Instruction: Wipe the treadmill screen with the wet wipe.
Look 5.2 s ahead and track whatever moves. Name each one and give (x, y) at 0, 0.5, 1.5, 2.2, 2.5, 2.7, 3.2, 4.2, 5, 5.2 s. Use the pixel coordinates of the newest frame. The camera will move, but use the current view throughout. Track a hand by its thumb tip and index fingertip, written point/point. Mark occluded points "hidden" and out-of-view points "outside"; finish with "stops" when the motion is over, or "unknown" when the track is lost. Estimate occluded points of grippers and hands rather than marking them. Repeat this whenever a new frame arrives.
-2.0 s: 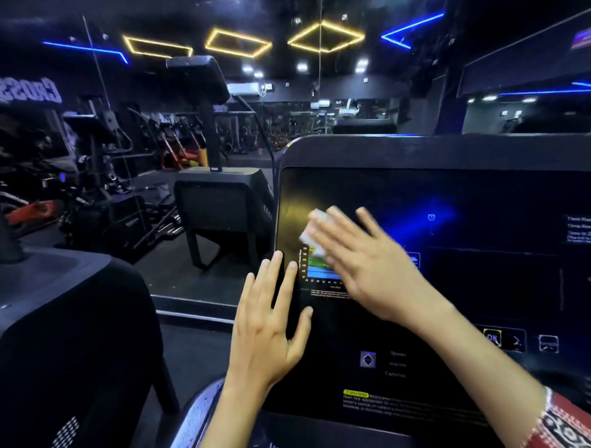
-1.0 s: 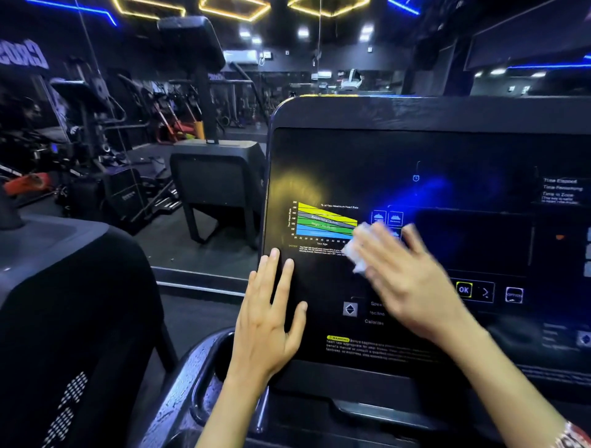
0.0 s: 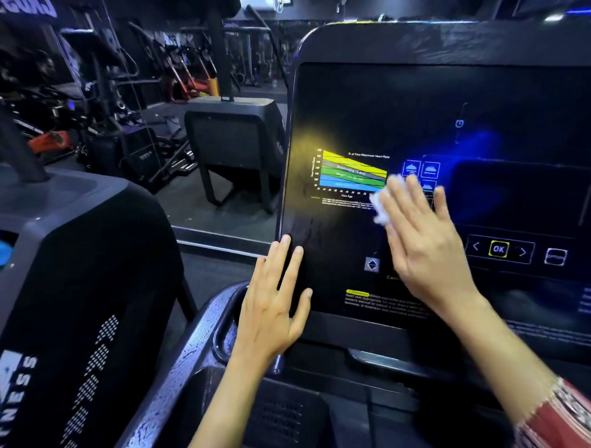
white wet wipe: (386, 200) (332, 177) (334, 248) (346, 328) (537, 353) (553, 357) outside outside outside outside
left hand: (305, 283)/(295, 244) (296, 286)/(286, 248) (278, 288)/(278, 253) (334, 309)/(337, 269) (393, 328)/(395, 284) (430, 335)/(430, 287) (502, 347)/(512, 298) (553, 352)/(567, 306) outside/(572, 349) (581, 352)/(567, 332)
right hand: (387, 212)/(386, 180) (334, 190)/(337, 159) (336, 266)/(338, 232) (360, 348)/(350, 315) (529, 373)/(545, 333) (531, 370)/(572, 339) outside outside outside outside

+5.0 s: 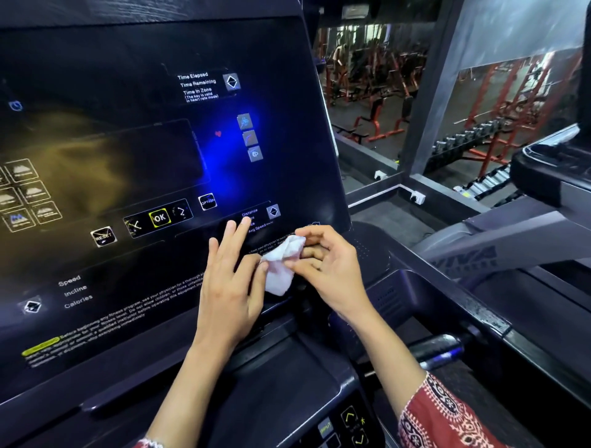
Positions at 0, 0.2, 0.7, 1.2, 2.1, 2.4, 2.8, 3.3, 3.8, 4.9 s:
white wet wipe: (282, 263) (286, 241) (287, 200) (336, 205) (286, 248) (292, 197) (272, 137) (152, 160) (93, 79) (286, 6)
left hand: (261, 261)/(258, 262) (256, 263)/(250, 252) (241, 262)/(228, 233) (237, 262)/(223, 227) (240, 264)/(227, 227) (234, 234)/(218, 197) (203, 199)/(173, 158) (154, 200)/(110, 157) (114, 158)/(66, 107) (203, 80)/(169, 26)
right hand: (284, 259)/(296, 231) (295, 233)/(306, 219) (275, 220)/(295, 184) (312, 225)/(310, 196) (295, 263)/(286, 232) (281, 228)/(280, 191) (259, 173)/(258, 134) (172, 177)/(142, 140) (130, 87)/(111, 41) (287, 26)/outside

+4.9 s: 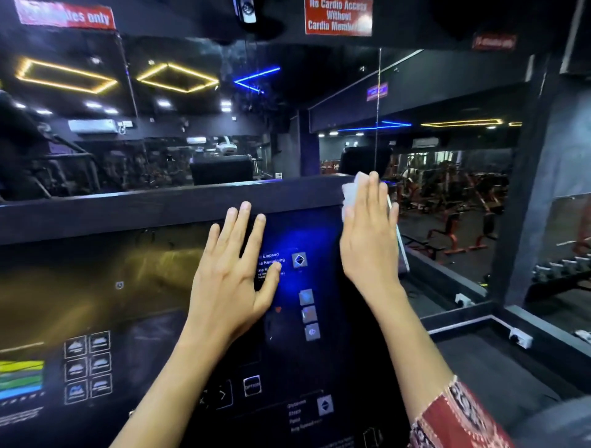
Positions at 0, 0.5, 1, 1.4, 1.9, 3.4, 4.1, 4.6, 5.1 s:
white wet wipe: (357, 194) (296, 187) (225, 201) (208, 202) (140, 211) (102, 261) outside outside outside
left hand: (272, 259)/(254, 216) (253, 265)/(232, 219) (155, 283)/(130, 234) (53, 303)/(25, 251) outside outside outside outside outside
right hand: (357, 211)/(371, 182) (284, 219)/(292, 183) (227, 223)/(238, 182) (209, 225)/(227, 187) (129, 239)/(139, 192) (99, 284)/(117, 237) (13, 401)/(7, 346) outside outside

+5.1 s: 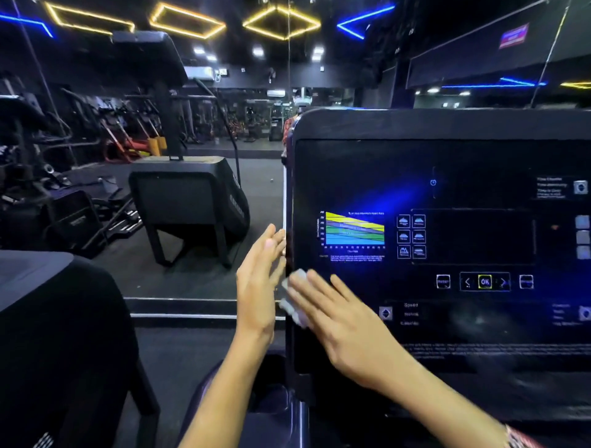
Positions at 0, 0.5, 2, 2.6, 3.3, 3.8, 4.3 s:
white wet wipe: (295, 297) (324, 356) (426, 389) (388, 306) (298, 366) (386, 352) (531, 382)
left hand: (272, 243)/(276, 223) (299, 300)/(290, 270) (362, 380)/(346, 335) (359, 358)/(339, 315) (314, 404)/(276, 366) (353, 373)/(336, 330) (417, 363)/(402, 319)
right hand: (316, 315)/(294, 280) (346, 364)/(311, 341) (434, 390)/(404, 364) (416, 314)/(394, 283) (321, 376)/(295, 348) (409, 349)/(390, 321) (549, 399)/(511, 366)

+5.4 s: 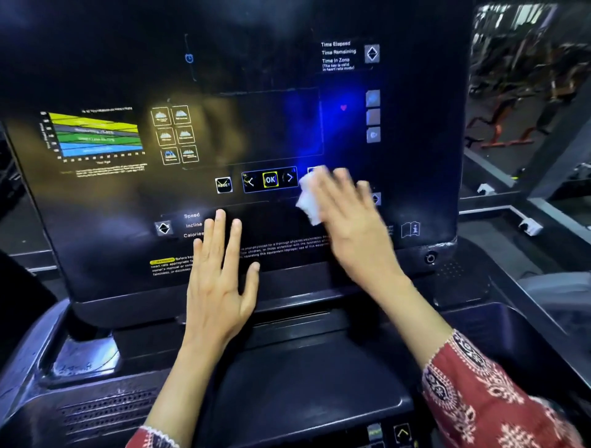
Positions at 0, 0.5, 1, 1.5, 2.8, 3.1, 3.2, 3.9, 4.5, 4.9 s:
white wet wipe: (312, 196) (321, 157) (215, 144) (155, 97) (366, 99) (394, 149) (384, 159) (420, 232) (305, 246) (268, 166)
left hand: (251, 258)/(230, 218) (241, 232)/(213, 191) (172, 193)/(131, 148) (171, 148)/(135, 95) (272, 153)/(252, 105) (288, 193)/(273, 148) (294, 204)/(279, 159) (329, 258)/(321, 213) (270, 256)/(249, 213) (199, 229)/(166, 186)
right hand: (340, 219)/(329, 181) (329, 183)/(334, 138) (216, 176)/(202, 131) (173, 125)/(146, 77) (351, 132)/(361, 86) (392, 167)/(408, 126) (372, 186)/(383, 146) (419, 248)/(428, 215) (320, 264)/(303, 231) (283, 198)/(268, 153)

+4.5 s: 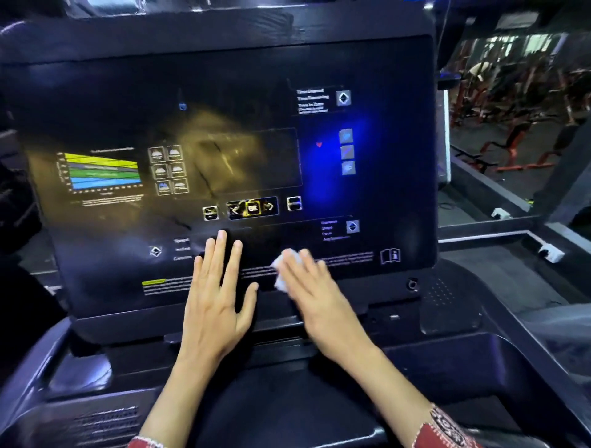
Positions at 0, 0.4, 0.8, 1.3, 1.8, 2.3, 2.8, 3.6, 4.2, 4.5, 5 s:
white wet wipe: (286, 270) (252, 195) (246, 132) (179, 105) (110, 150) (107, 222) (117, 101) (205, 79) (250, 241) (251, 304) (242, 336)
left hand: (252, 279)/(233, 238) (187, 253)/(159, 213) (170, 237)/(139, 196) (151, 226)/(117, 187) (126, 258)/(89, 221) (119, 257)/(80, 220) (112, 202)/(75, 160) (172, 174)/(147, 132) (187, 270)/(170, 229) (187, 330)/(175, 294) (190, 367)/(178, 336)
right hand: (301, 288)/(284, 255) (267, 225)/(252, 184) (253, 160)/(245, 121) (178, 145)/(165, 107) (134, 177)/(108, 146) (134, 225)/(98, 193) (144, 120)/(116, 85) (228, 107)/(207, 55) (277, 265)/(248, 224) (279, 318)/(245, 307) (264, 349)/(245, 329)

